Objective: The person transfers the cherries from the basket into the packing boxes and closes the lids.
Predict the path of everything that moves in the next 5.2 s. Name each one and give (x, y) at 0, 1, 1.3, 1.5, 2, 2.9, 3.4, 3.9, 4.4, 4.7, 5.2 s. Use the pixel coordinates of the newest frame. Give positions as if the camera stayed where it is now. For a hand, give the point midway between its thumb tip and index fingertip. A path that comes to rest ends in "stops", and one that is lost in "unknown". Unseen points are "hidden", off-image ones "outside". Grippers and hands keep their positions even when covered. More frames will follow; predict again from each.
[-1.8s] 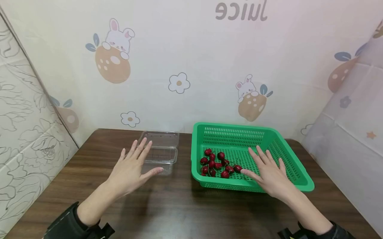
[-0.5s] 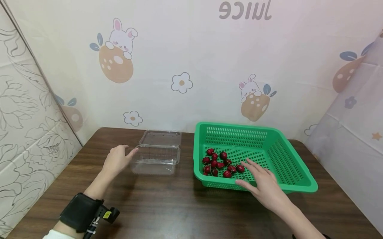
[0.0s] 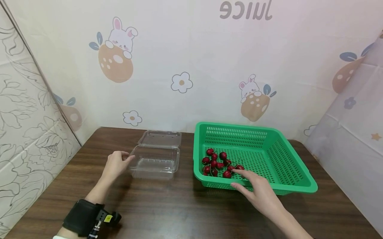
clear plastic clamshell box: (156, 155) (162, 157) stops
left hand: (135, 156) (141, 162) stops
right hand: (238, 178) (237, 183) (237, 184) (237, 185) (235, 184) (236, 167) (235, 165) (234, 166) (233, 167) (235, 166) (239, 162)

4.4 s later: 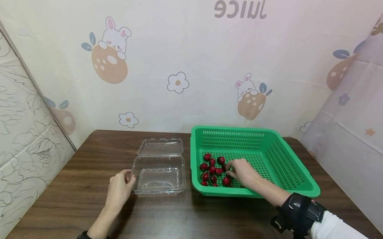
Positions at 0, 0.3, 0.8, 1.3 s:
pair of red cherries: (223, 177) (223, 176) (226, 171) (223, 165)
right hand: (233, 173) (234, 172) (239, 167) (240, 164)

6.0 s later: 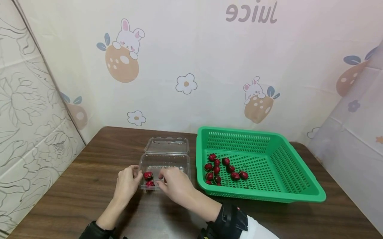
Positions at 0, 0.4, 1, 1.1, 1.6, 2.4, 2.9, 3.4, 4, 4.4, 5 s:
pair of red cherries: (239, 176) (239, 176) (239, 176) (239, 176) (239, 176) (239, 176) (239, 176) (240, 179) (236, 172) (233, 169) (224, 166)
right hand: (163, 183) (172, 183) (202, 179) (208, 177) (233, 171) (249, 169) (252, 170) (253, 172) (251, 169) (250, 167) (243, 166)

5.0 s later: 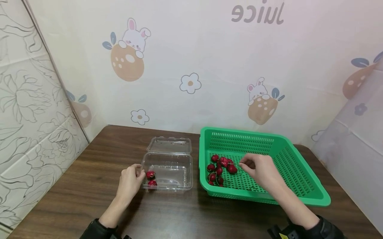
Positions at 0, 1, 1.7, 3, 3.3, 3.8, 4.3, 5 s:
pair of red cherries: (227, 166) (191, 158) (175, 163) (170, 177) (169, 178) (167, 181) stops
right hand: (246, 168) (210, 161) (191, 167) (182, 178) (182, 179) (180, 182) (177, 182) (184, 181)

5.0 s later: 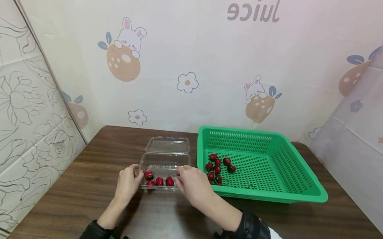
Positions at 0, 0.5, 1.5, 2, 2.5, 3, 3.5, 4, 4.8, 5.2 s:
right hand: (182, 180) (195, 183) (221, 177) (221, 171) (220, 170) (218, 173) (217, 176) (218, 174) (222, 171) (223, 168)

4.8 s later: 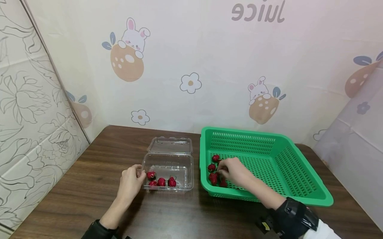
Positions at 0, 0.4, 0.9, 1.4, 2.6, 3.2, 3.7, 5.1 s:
pair of red cherries: (218, 182) (218, 179) (215, 174) (207, 166) (178, 164) (174, 167) (172, 173) hidden
right hand: (224, 173) (226, 170) (222, 164) (214, 157) (182, 156) (180, 162) (179, 169) (178, 177)

